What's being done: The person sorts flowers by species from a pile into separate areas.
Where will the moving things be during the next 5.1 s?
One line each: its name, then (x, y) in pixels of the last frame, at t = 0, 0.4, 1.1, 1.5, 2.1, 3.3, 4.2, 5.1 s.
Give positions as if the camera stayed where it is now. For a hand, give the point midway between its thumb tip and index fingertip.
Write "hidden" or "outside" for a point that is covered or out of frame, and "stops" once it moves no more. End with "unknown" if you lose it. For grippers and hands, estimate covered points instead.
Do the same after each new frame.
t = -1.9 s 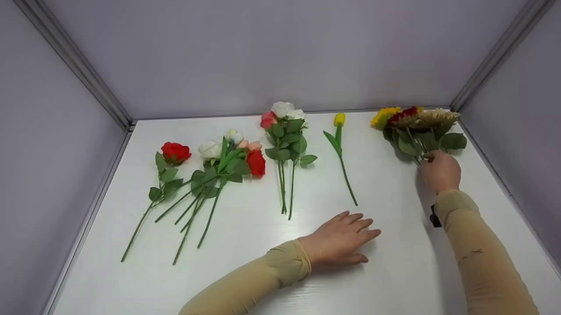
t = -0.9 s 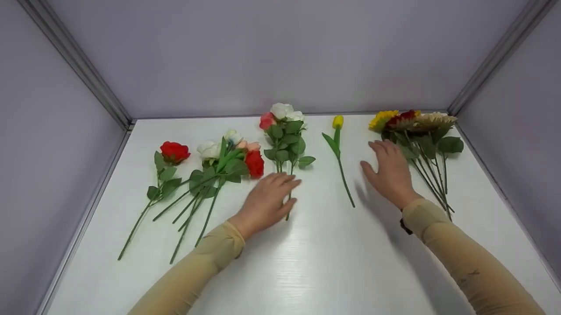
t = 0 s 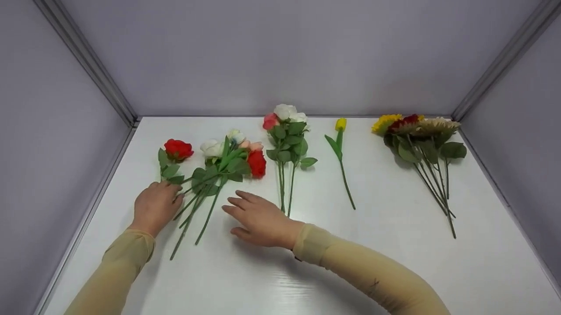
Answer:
red rose: (226, 173) (226, 173) (227, 172) (244, 142) (303, 138) (295, 150) (296, 163) (296, 163)
left hand: (184, 191) (182, 196) (180, 194) (210, 184) (279, 188) (298, 200) (285, 199) (284, 200)
right hand: (231, 217) (227, 215) (234, 209) (256, 187) (293, 161) (302, 166) (298, 176) (299, 175)

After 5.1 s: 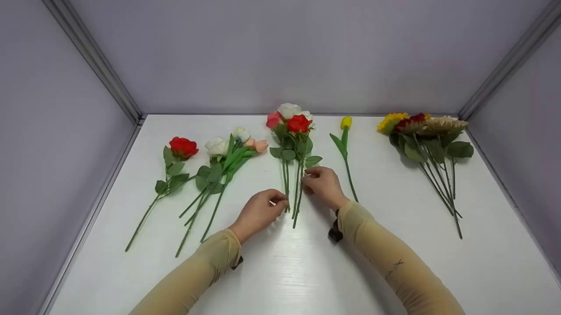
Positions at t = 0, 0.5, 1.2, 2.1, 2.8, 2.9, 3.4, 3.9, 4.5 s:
red rose: (165, 185) (165, 185) (167, 185) (168, 171) (282, 144) (297, 147) (318, 158) (315, 158) (303, 155)
left hand: (288, 199) (231, 177) (158, 202) (164, 194) (276, 176) (290, 179) (310, 192) (309, 198) (298, 194)
right hand: (304, 173) (300, 166) (224, 214) (246, 203) (300, 159) (302, 159) (312, 163) (310, 164) (305, 163)

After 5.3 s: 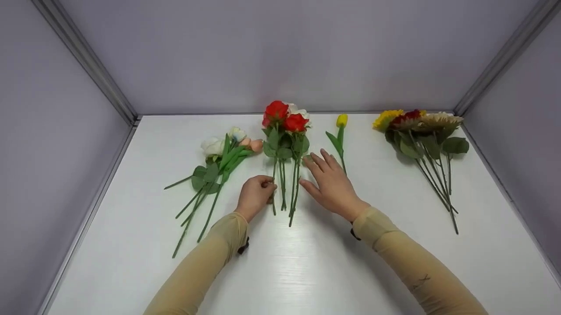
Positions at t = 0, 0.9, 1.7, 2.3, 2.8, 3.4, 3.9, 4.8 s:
red rose: (275, 152) (269, 160) stops
blue and white tulip: (211, 178) (211, 178) (211, 178) (211, 173) (201, 173) (207, 163) (225, 158) (328, 157)
white rose: (202, 189) (202, 189) (202, 189) (196, 186) (176, 189) (181, 190) stops
peach pink tulip: (217, 164) (217, 164) (217, 164) (214, 164) (203, 164) stops
peach pink tulip: (219, 188) (219, 188) (219, 188) (211, 184) (196, 186) stops
cream white tulip: (210, 178) (210, 178) (210, 178) (204, 176) (196, 175) stops
left hand: (277, 181) (277, 185) (274, 180) (213, 182) (195, 184) (195, 176) (226, 166) (325, 179)
right hand: (303, 168) (304, 172) (302, 174) (288, 178) (275, 187) (281, 184) (294, 176) (327, 158)

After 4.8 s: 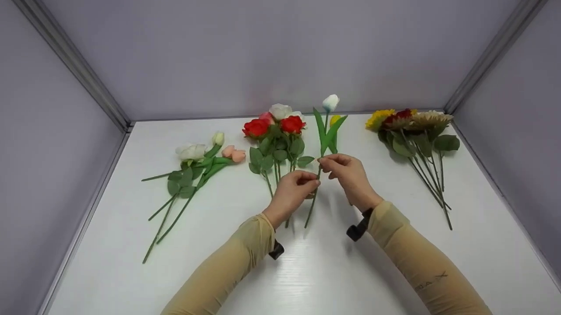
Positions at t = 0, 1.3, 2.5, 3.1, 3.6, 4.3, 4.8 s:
blue and white tulip: (322, 157) (338, 146) (341, 154) stops
white rose: (176, 195) (176, 195) (176, 195) (176, 195) (176, 195) (175, 197) (186, 177)
left hand: (319, 180) (334, 216) unknown
right hand: (321, 158) (342, 157) (349, 162) (339, 154) (267, 196) (231, 221) (258, 201)

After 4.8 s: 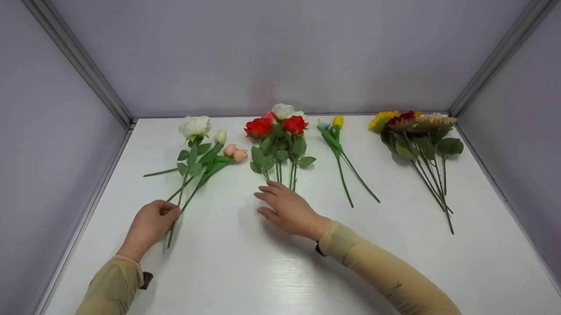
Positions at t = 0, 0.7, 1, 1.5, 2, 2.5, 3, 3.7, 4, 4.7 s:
white rose: (187, 175) (293, 150) (314, 157) (313, 158) (303, 155) (278, 152) (277, 159) stops
left hand: (182, 209) (290, 190) (309, 194) (307, 210) (300, 203) (280, 195) (279, 199) (225, 173) (182, 167) (169, 179)
right hand: (258, 200) (296, 168) (309, 166) (309, 166) (301, 164) (303, 167) (301, 170) (277, 182) (246, 200) (243, 209)

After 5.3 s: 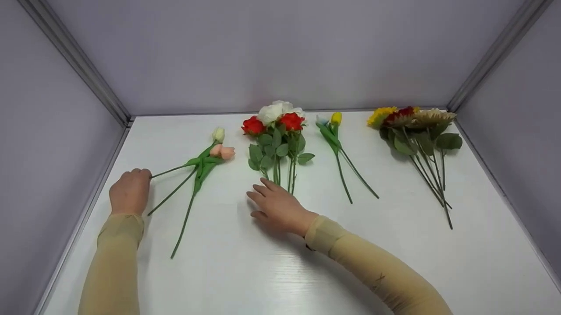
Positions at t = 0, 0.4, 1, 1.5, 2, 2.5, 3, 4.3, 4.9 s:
peach pink tulip: (188, 164) (184, 158) (196, 138) (292, 150) (326, 159) (328, 159) (341, 154) (354, 155) (356, 156)
left hand: (151, 179) (148, 175) (176, 162) (280, 181) (320, 199) (326, 205) (337, 214) (343, 227) (276, 196)
right hand: (251, 202) (253, 203) (263, 191) (300, 157) (323, 163) (326, 166) (341, 162) (355, 162) (350, 151)

